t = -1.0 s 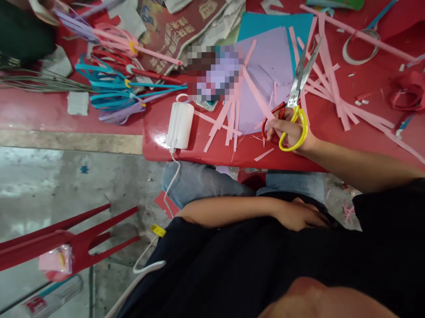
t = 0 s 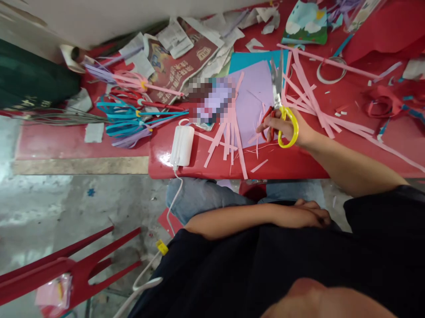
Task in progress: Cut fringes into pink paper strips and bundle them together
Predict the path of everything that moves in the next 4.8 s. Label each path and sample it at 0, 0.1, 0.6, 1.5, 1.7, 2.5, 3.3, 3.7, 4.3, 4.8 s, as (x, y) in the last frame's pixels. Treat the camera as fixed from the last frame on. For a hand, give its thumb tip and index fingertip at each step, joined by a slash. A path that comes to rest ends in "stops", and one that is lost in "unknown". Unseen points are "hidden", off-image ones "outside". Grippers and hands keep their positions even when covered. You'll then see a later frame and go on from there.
yellow and red handled scissors: (278, 103) (290, 89) (308, 76) (308, 71) (306, 72) (290, 153) (287, 140) (270, 130) (280, 116) (284, 113)
pink paper strip: (312, 97) (312, 97) (316, 103) (315, 99) (312, 99) (278, 90) (252, 143) (247, 113) (252, 138) (259, 139)
left hand: (317, 228)/(319, 239) (311, 229)/(313, 238) (329, 249)/(322, 247) (262, 156)/(251, 158) (253, 154)/(244, 153) (257, 123)/(264, 148) (252, 130)/(251, 136) (247, 127)/(247, 129) (249, 130)/(249, 125) (258, 136)/(260, 127)
right hand: (260, 119)/(264, 129) (270, 102)/(275, 114) (309, 93)/(321, 86) (309, 88)/(322, 82) (308, 89)/(321, 82) (267, 138)/(280, 135) (261, 144)/(275, 138) (261, 144)/(265, 148) (260, 128)/(267, 141) (261, 131)/(267, 138)

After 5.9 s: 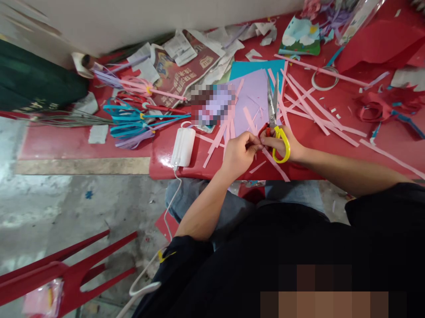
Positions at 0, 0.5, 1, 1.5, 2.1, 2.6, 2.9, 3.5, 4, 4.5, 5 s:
yellow and red handled scissors: (273, 122) (272, 125) (278, 121) (269, 127) (259, 141) (259, 142) (261, 143) (259, 143) (261, 141) stops
pink paper strip: (262, 146) (261, 147) (262, 139) (255, 138) (242, 124) (246, 129) (248, 130) (249, 134) (253, 137) stops
left hand: (260, 146)/(258, 147) (258, 145)/(256, 145) (259, 133)/(259, 137) (255, 132)/(252, 141) (243, 126)/(243, 135) (248, 130)/(246, 140) (250, 131)/(247, 142) (248, 128)/(245, 141) (254, 136)/(251, 147) (259, 139)/(254, 152) (259, 139)/(256, 150)
right hand: (258, 141)/(264, 145) (258, 143)/(264, 146) (258, 136)/(268, 143) (259, 140)/(265, 150) (250, 157)/(266, 152) (250, 157)/(267, 152) (251, 157)/(268, 157) (255, 157)/(267, 160) (261, 159)/(268, 158) (265, 156)/(270, 157) (260, 158)/(273, 155)

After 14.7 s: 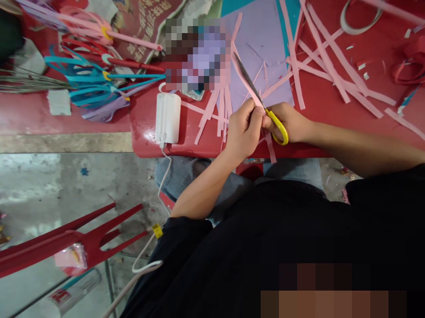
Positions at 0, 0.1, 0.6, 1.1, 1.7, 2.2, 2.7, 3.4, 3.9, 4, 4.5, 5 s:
right hand: (256, 129)/(273, 128) (256, 129)/(274, 128) (255, 127)/(274, 128) (255, 127)/(273, 128) (255, 129)/(274, 128) (255, 129)/(273, 128) (257, 127)/(274, 128) (261, 129)/(274, 129) (263, 126)/(273, 128) (264, 125)/(272, 128) (268, 123)/(272, 127) (264, 125)/(272, 128)

